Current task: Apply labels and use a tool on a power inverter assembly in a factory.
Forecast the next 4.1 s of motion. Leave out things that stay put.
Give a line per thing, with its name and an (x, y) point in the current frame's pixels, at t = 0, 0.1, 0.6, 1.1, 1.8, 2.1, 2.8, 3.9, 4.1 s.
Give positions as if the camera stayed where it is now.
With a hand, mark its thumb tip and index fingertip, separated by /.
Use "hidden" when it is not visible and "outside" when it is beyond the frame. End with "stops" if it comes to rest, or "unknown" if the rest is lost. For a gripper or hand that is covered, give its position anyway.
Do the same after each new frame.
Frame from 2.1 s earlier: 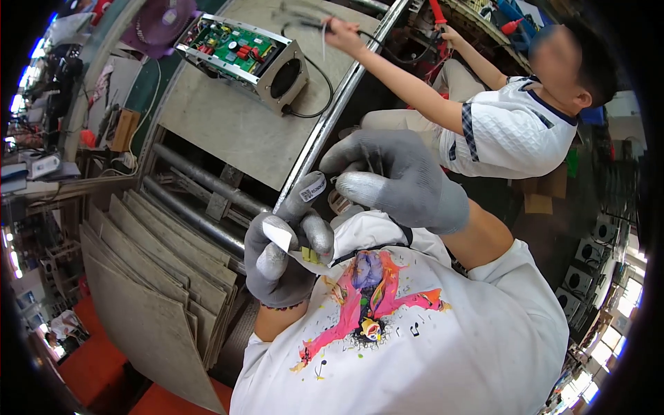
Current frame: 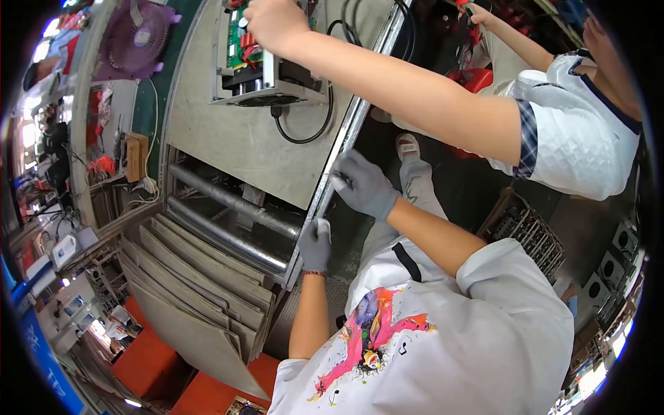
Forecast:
open power inverter: (265, 60) (265, 60) (265, 60) (265, 60) (265, 60) (267, 56) (272, 22) stops
metal tweezers: (336, 175) (331, 157) hidden hidden hidden hidden hidden hidden (478, 316)
blank white backing strip: (322, 224) (314, 208) (309, 175) (307, 176) (306, 177) (309, 233) (301, 286) (443, 290) (456, 318)
small yellow sticker sheet: hidden hidden hidden hidden hidden hidden hidden (442, 299) (454, 329)
left hand: (326, 229)/(325, 230) (316, 207)/(316, 208) (295, 162)/(296, 153) (296, 134)/(285, 95) (299, 172)/(288, 148) (302, 227)/(291, 205) (288, 278)/(287, 269) (443, 305)/(439, 281) (450, 333)/(445, 316)
right hand: (338, 182)/(339, 174) (324, 159)/(327, 150) (301, 110)/(305, 103) (304, 100)/(309, 94) (310, 116)/(334, 92) (297, 91)/(307, 71) (399, 293)/(393, 287) (455, 304)/(450, 290) (464, 331)/(456, 322)

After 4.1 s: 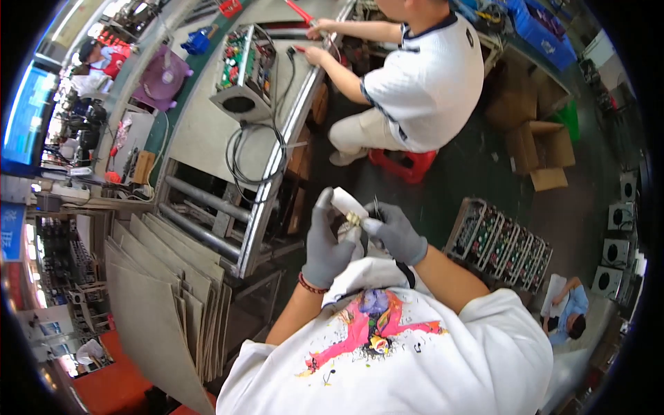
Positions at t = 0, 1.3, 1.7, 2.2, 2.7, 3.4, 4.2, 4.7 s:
metal tweezers: (377, 207) hidden hidden hidden hidden hidden (525, 83) (506, 26)
blank white backing strip: (348, 203) (429, 168) (498, 205) (512, 187) (520, 177) (514, 78) hidden hidden
small yellow sticker sheet: (353, 219) (425, 189) (490, 209) (513, 197) (532, 123) (518, 48) (436, 8) (433, 7)
left hand: (354, 230)/(330, 193) (426, 196)/(428, 188) (489, 212)/(487, 210) (516, 197)/(512, 196) (534, 117)/(530, 125) (520, 47)/(516, 48) (438, 7)/(433, 9) (477, 25)/(470, 22)
right hand: (367, 224)/(360, 222) (436, 202)/(433, 198) (499, 223)/(498, 225) (483, 248)/(482, 256) (521, 175)/(521, 181) (518, 80)/(517, 83) (527, 87)/(528, 92) (511, 31)/(507, 33)

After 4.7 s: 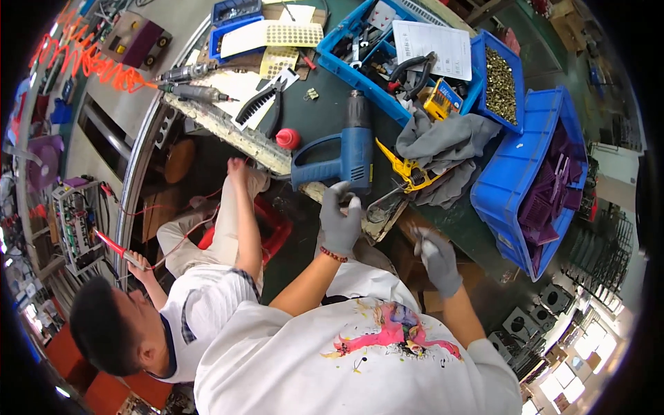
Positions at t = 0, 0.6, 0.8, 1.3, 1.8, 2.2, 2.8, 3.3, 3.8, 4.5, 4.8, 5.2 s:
metal tweezers: (417, 234) (307, 114) (314, 109) (303, 121) (297, 110) hidden hidden hidden hidden (120, 352) (91, 319) (90, 313)
white strip of black labels: (267, 96) (267, 96) (281, 80) (294, 84) (293, 88) (278, 69) (283, 248) (286, 353) (207, 379) (123, 354) (98, 320) (92, 307)
left hand: (355, 199)/(347, 183) (252, 156)/(245, 146) (269, 86)/(260, 80) (290, 84)/(282, 82) (288, 83)/(282, 80) (282, 52)/(276, 51) (281, 268)/(247, 253) (289, 367)/(279, 360) (204, 388)/(192, 383) (123, 359)/(113, 350) (95, 325)/(94, 315) (86, 305)/(87, 297)
right hand: (423, 243)/(416, 234) (329, 110)/(325, 105) (336, 127)/(331, 113) (323, 118)/(320, 114) (318, 106)/(316, 105) (377, 106)/(374, 94) (409, 250)/(409, 244) (322, 342)/(326, 341) (216, 378)/(211, 375) (121, 355)/(119, 351) (93, 323)/(90, 316) (87, 306)/(83, 299)

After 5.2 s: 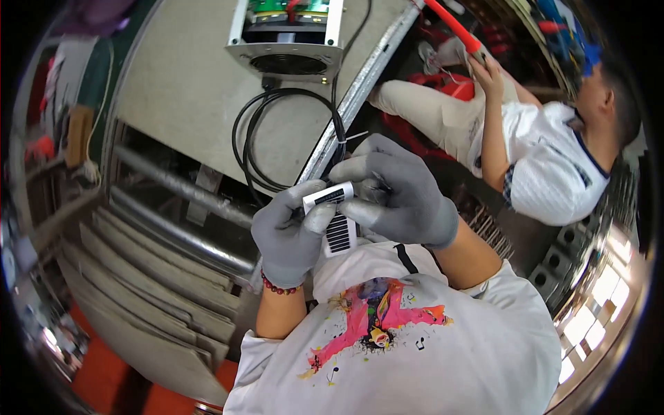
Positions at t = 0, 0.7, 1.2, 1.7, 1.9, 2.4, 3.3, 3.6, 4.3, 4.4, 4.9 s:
metal tweezers: (357, 227) (334, 189) (355, 186) (338, 202) (340, 205) (340, 205) hidden hidden hidden hidden hidden
white strip of black labels: (334, 215) (315, 217) (326, 224) (316, 223) (317, 227) (318, 227) (351, 186) (358, 186) (366, 185) (347, 198) (342, 204)
left hand: (329, 208)/(315, 185) (310, 186)/(310, 184) (329, 188)/(333, 179) (313, 204)/(316, 193) (312, 210)/(315, 197) (313, 207)/(316, 196) (355, 188)/(348, 184) (387, 223)/(385, 217) (368, 182)/(363, 183) (349, 184)/(347, 186) (344, 200)/(337, 201)
right hand: (354, 201)/(342, 176) (331, 199)/(339, 186) (352, 195)/(355, 184) (367, 221)/(369, 200) (373, 223)/(374, 202) (378, 228)/(377, 205) (386, 192)/(387, 185) (370, 215)/(370, 211) (366, 210)/(368, 208) stops

